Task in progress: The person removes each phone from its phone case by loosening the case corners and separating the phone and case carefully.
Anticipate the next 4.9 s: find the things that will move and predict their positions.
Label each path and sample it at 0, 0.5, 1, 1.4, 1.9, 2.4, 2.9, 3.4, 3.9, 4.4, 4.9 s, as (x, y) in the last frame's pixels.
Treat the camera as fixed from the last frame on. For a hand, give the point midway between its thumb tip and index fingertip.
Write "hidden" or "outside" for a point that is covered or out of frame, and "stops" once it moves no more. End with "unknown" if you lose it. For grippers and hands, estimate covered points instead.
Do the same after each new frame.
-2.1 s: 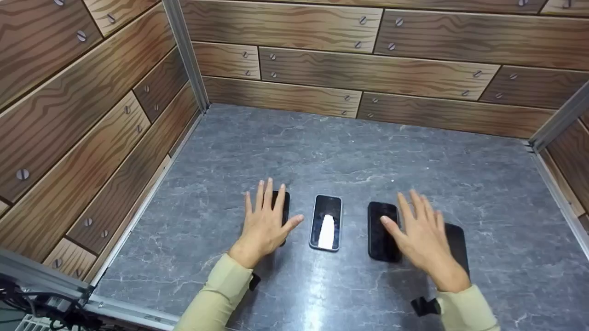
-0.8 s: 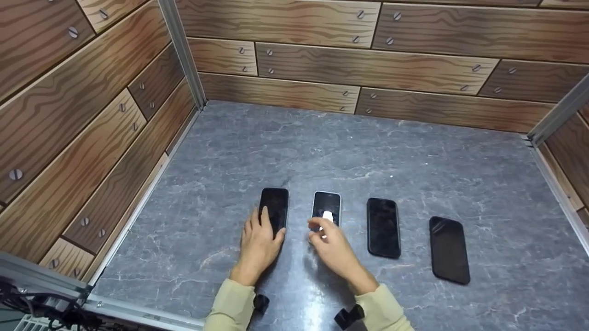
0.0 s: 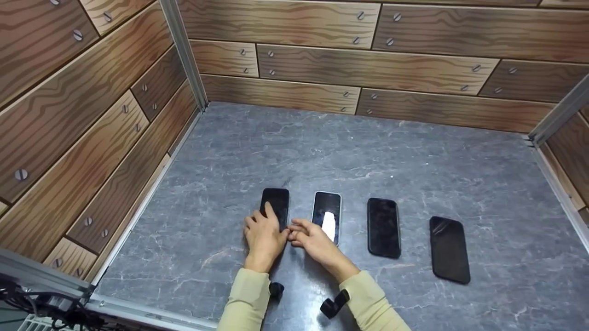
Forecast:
black smartphone: (275, 208) (280, 212) (291, 212) (297, 212) (304, 216) (311, 228) (317, 240) (321, 244) (322, 246) stops
black phone case: (275, 210) (280, 213) (291, 213) (297, 213) (304, 217) (311, 229) (317, 241) (320, 245) (322, 247) stops
left hand: (287, 217) (287, 219) (295, 221) (299, 223) (303, 219) (311, 230) (315, 240) (318, 243) (318, 244) (319, 244) (327, 240)
right hand: (301, 229) (301, 228) (303, 224) (308, 223) (316, 225) (329, 235) (344, 223) (348, 225) (349, 231) (349, 230) (347, 227)

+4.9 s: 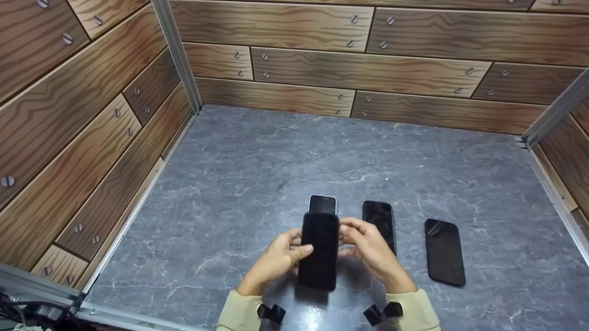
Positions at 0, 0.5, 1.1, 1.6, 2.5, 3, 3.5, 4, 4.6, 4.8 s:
black smartphone: (319, 251) (310, 235) (308, 234) (310, 235) (309, 237) (310, 239) (310, 239) (312, 238) (318, 236) (320, 234)
black phone case: (319, 252) (310, 236) (309, 235) (310, 236) (309, 238) (310, 240) (308, 240) (305, 239) (296, 233) (296, 229)
left hand: (322, 245) (313, 233) (311, 231) (312, 233) (309, 234) (311, 239) (312, 241) (313, 240) (314, 237) (312, 236)
right hand: (342, 231) (333, 253) (333, 255) (336, 255) (334, 255) (336, 249) stops

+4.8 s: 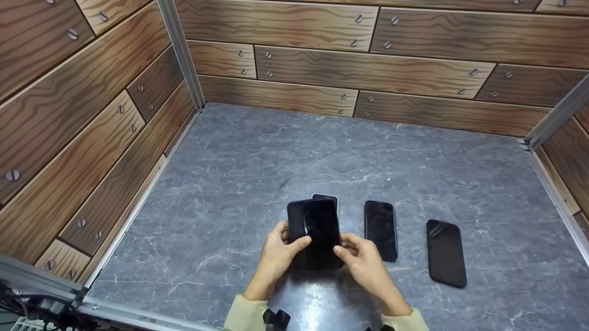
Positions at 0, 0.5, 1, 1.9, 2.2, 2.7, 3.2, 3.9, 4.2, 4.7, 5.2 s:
black smartphone: (321, 233) (336, 206) (337, 179) (338, 172) (336, 172) stops
black phone case: (298, 228) (282, 223) (277, 222) (278, 222) (278, 221) (278, 224) (279, 225) stops
smartphone with pale edges: (327, 197) (327, 197) (327, 197) (327, 197) (327, 197) (327, 197) (327, 197) (327, 197) (327, 197) (321, 222) (322, 223)
light blue phone case: (327, 196) (327, 196) (327, 196) (327, 196) (327, 196) (327, 196) (327, 196) (327, 196) (327, 196) (321, 223) (322, 224)
left hand: (313, 234) (289, 226) (284, 225) (285, 225) (285, 225) (284, 225) (280, 224) (288, 219) (302, 220) (319, 225) (320, 225)
right hand: (340, 245) (351, 221) (351, 193) (351, 181) (350, 181) (352, 185) (353, 186) (353, 197) (350, 211) (346, 227) (346, 229)

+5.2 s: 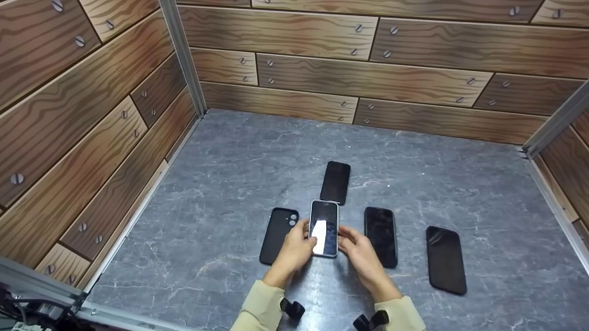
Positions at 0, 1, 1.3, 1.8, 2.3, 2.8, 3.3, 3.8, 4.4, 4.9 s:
smartphone with pale edges: (324, 228) (324, 232) (322, 234) (330, 247) (332, 257) (333, 264) stops
light blue phone case: (324, 229) (324, 233) (322, 235) (330, 248) (332, 258) (333, 264) stops
left hand: (321, 231) (331, 239) (329, 239) (335, 249) (337, 257) stops
right hand: (346, 235) (349, 236) (351, 237) (355, 241) stops

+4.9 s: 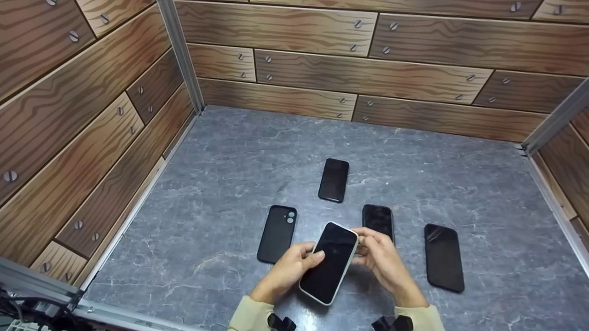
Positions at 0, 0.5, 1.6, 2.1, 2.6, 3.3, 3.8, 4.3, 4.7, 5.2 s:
smartphone with pale edges: (329, 263) (327, 263) (322, 254) (319, 248) (325, 247) (325, 245) (326, 245) (325, 244) (325, 246) (323, 249)
light blue phone case: (329, 264) (327, 264) (322, 255) (319, 249) (325, 248) (325, 246) (326, 246) (325, 245) (325, 247) (323, 250)
left hand: (336, 258) (334, 259) (329, 248) (325, 244) (328, 247) (326, 248) (327, 247) (326, 246) (326, 249) (323, 251)
right hand: (357, 239) (356, 238) (352, 251) (340, 266) (347, 263) (341, 262) (344, 266) (343, 263) (345, 267) (341, 267)

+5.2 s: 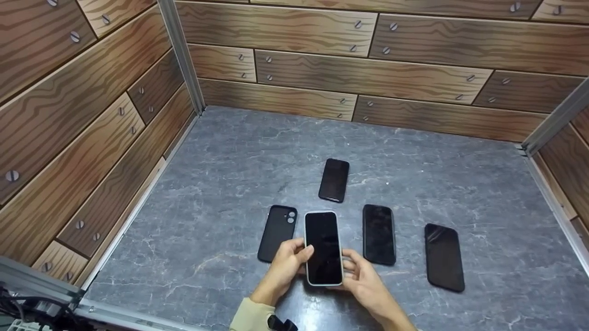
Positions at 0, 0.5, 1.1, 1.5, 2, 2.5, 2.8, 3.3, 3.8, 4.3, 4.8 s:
smartphone with pale edges: (323, 248) (322, 248) (321, 247) (324, 248) (326, 246) (327, 244) (334, 241) (342, 226) (359, 196) (363, 185) (368, 179)
light blue phone case: (323, 249) (322, 249) (321, 248) (322, 249) (304, 242) (306, 241) (311, 239) (316, 242) stops
left hand: (324, 250) (324, 250) (326, 253) (328, 254) (325, 250) (323, 247) (321, 242) (318, 240) (317, 240) stops
right hand: (342, 267) (341, 266) (348, 262) (346, 254) (346, 255) (343, 263) (351, 257) (359, 243) (372, 215) (376, 200) (379, 193)

